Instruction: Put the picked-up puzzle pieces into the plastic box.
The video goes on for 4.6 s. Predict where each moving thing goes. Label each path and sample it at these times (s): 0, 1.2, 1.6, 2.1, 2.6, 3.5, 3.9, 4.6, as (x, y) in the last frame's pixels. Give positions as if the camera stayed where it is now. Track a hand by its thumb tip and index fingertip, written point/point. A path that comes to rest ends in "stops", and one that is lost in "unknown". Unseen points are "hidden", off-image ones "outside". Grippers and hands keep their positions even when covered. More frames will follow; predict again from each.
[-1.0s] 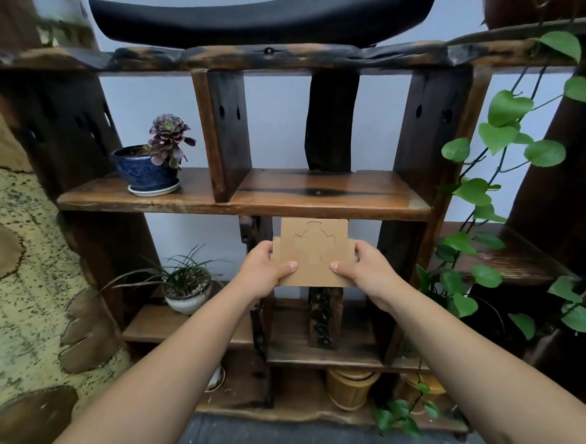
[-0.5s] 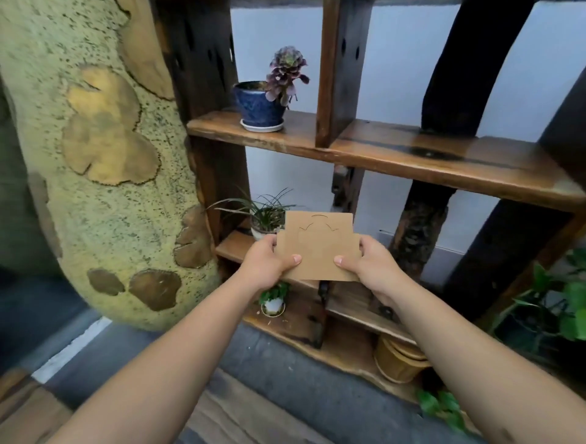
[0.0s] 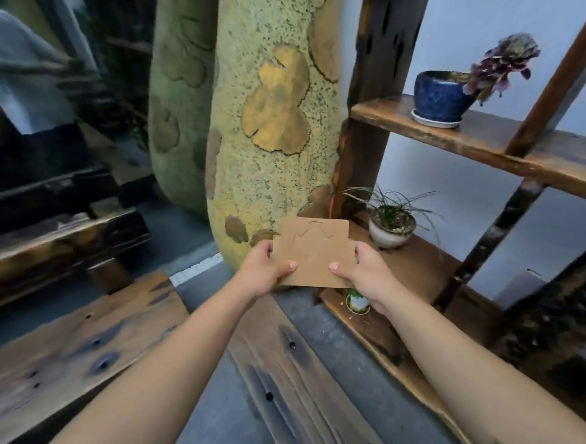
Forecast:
stack of brown cardboard puzzle pieces: (313, 253) outside outside outside outside outside outside outside
left hand: (295, 264)/(285, 250) outside outside outside outside outside outside outside
right hand: (329, 265)/(337, 246) outside outside outside outside outside outside outside

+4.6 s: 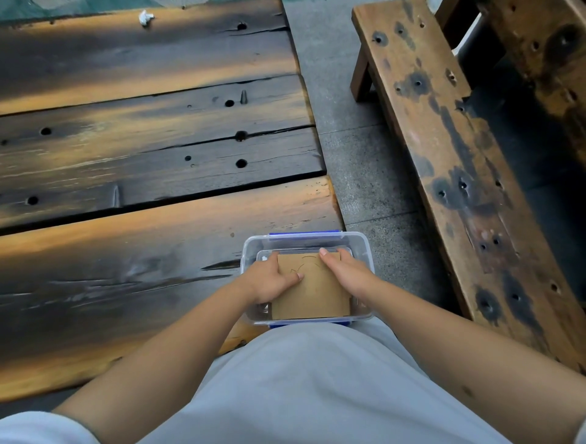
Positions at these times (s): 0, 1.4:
left hand: (303, 271)/(285, 259) (271, 263)/(284, 277)
right hand: (321, 245)/(331, 249) (322, 251)/(314, 270)

